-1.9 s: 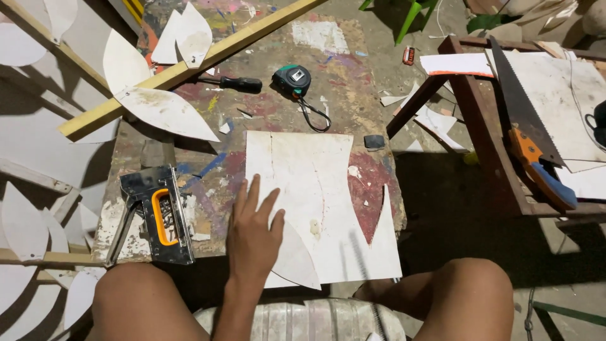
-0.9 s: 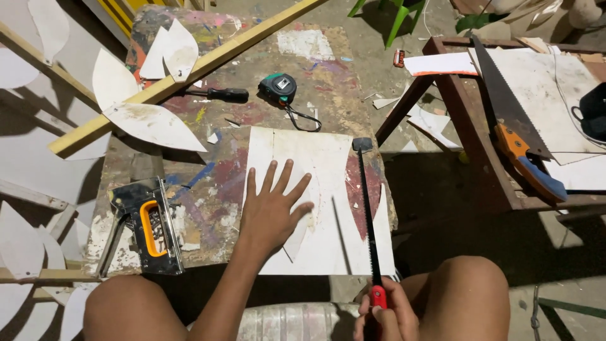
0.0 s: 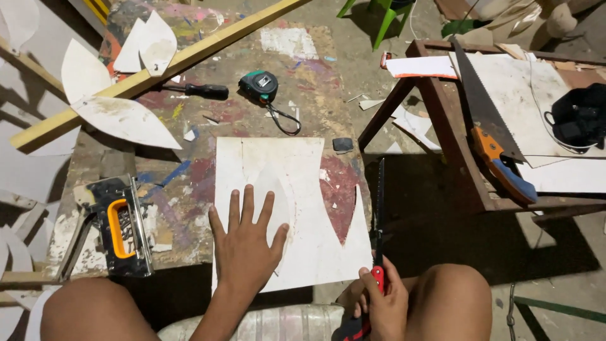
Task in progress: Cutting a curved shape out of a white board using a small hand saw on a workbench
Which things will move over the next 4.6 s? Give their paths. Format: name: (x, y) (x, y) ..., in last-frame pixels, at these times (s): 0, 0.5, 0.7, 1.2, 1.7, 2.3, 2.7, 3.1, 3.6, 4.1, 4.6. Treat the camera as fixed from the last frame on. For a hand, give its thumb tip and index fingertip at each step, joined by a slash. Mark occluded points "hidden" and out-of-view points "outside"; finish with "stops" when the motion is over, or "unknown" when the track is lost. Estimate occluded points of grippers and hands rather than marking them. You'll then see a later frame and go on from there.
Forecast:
left hand: (285, 227)/(270, 193) (283, 210)/(271, 185) (286, 203)/(273, 179) (286, 195)/(275, 173) (280, 197)/(277, 176) (273, 203)/(261, 180) stops

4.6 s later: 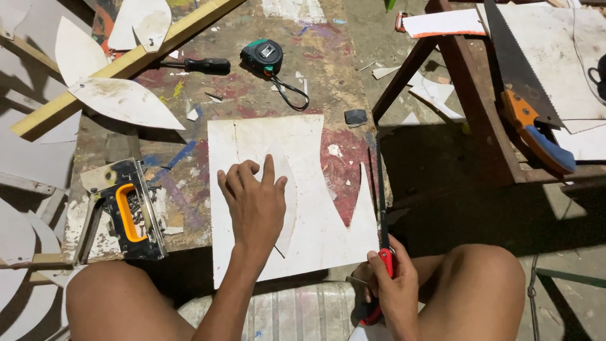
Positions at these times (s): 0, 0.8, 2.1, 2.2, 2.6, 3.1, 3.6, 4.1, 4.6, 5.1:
small red-handled hand saw: (384, 236) (399, 235) (333, 208) (332, 208) (332, 208) (340, 209) (333, 203) (328, 202) (325, 209) (325, 210)
right hand: (373, 252)/(377, 234) (393, 252)/(405, 231) (347, 232)/(333, 201) (346, 233)/(331, 203) (346, 235)/(332, 201) (359, 237)/(340, 206) (349, 233)/(331, 197) (344, 232)/(326, 195) (335, 236)/(324, 204) (332, 234)/(325, 203)

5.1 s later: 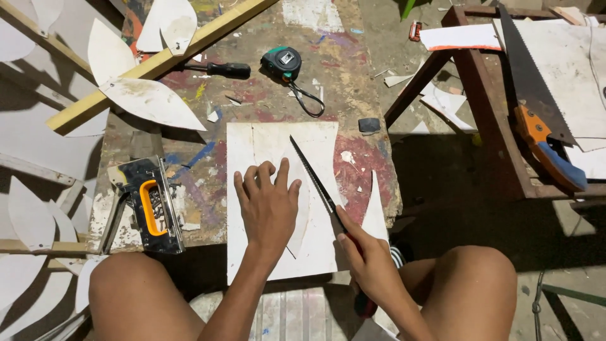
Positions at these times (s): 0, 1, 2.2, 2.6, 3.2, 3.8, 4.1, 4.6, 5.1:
small red-handled hand saw: (337, 214) (352, 251) hidden hidden (342, 304) (319, 300) (309, 306) (298, 324) (291, 319)
left hand: (296, 183)/(284, 161) (297, 182)/(284, 161) (298, 181)/(284, 163) (297, 181)/(285, 163) (288, 188)/(297, 172) (293, 195)/(297, 174) stops
right hand: (343, 238)/(338, 208) (361, 287)/(354, 243) unknown

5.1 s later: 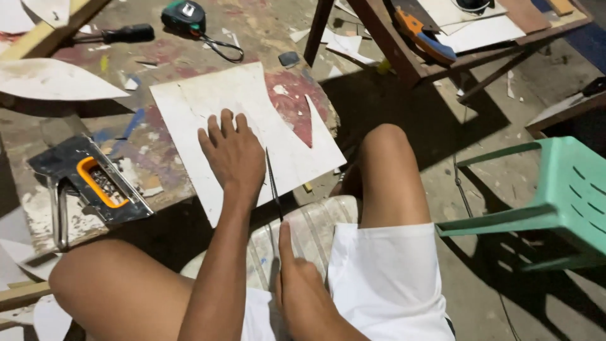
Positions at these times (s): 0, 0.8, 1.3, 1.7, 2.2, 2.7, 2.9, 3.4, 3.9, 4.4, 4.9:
small red-handled hand saw: (283, 225) (284, 233) (310, 246) (373, 199) (336, 179) (293, 155) (267, 153) (198, 142) (163, 124) (160, 131) (170, 146)
left hand: (246, 135)/(240, 117) (246, 136)/(241, 119) (245, 136)/(242, 118) (250, 128)/(243, 112) (250, 126)/(242, 110) (294, 132)/(282, 161) (278, 150)/(271, 166) (211, 163)/(230, 179) (170, 150)/(181, 157) (174, 153)/(181, 164) (181, 172)/(187, 176)
right hand: (286, 258)/(276, 231) (285, 284)/(288, 225) (322, 292)/(316, 239) (375, 229)/(370, 200) unknown

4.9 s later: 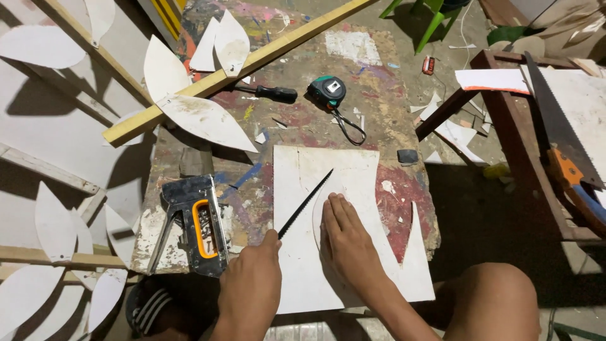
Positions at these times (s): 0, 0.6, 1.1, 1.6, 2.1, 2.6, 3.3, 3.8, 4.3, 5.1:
small red-handled hand saw: (277, 239) (277, 244) (280, 242) (251, 171) stops
small dark nail: (279, 122) (279, 122) (279, 122) (279, 122) (303, 136) (331, 153) (328, 163) (323, 167) (329, 167) (330, 169)
left hand: (270, 250)/(271, 251) (272, 259)/(272, 257) (266, 262)/(275, 255) (262, 185)/(259, 172) (279, 131)/(290, 125) (335, 149)/(340, 152) (327, 164)/(331, 159) (311, 166)/(322, 169) (327, 165)/(330, 168) (326, 170)/(327, 177)
right hand: (332, 229)/(326, 201) (325, 228)/(325, 197) (325, 229)/(326, 197) (324, 230)/(325, 199) (324, 230)/(327, 199) (326, 226)/(327, 199) (327, 226)/(325, 199) (326, 227)/(326, 199) (327, 225)/(327, 198) (321, 226)/(326, 214)

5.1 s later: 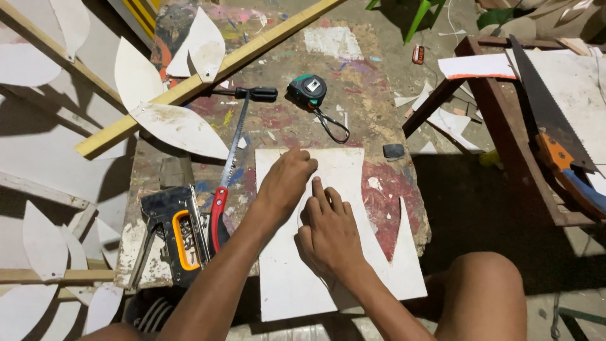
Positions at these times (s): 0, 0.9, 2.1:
left hand: (309, 170)/(311, 176) (309, 179)/(310, 185) (302, 191)/(303, 196)
right hand: (306, 227)/(311, 214) (308, 227)/(313, 217) (322, 220)/(315, 186)

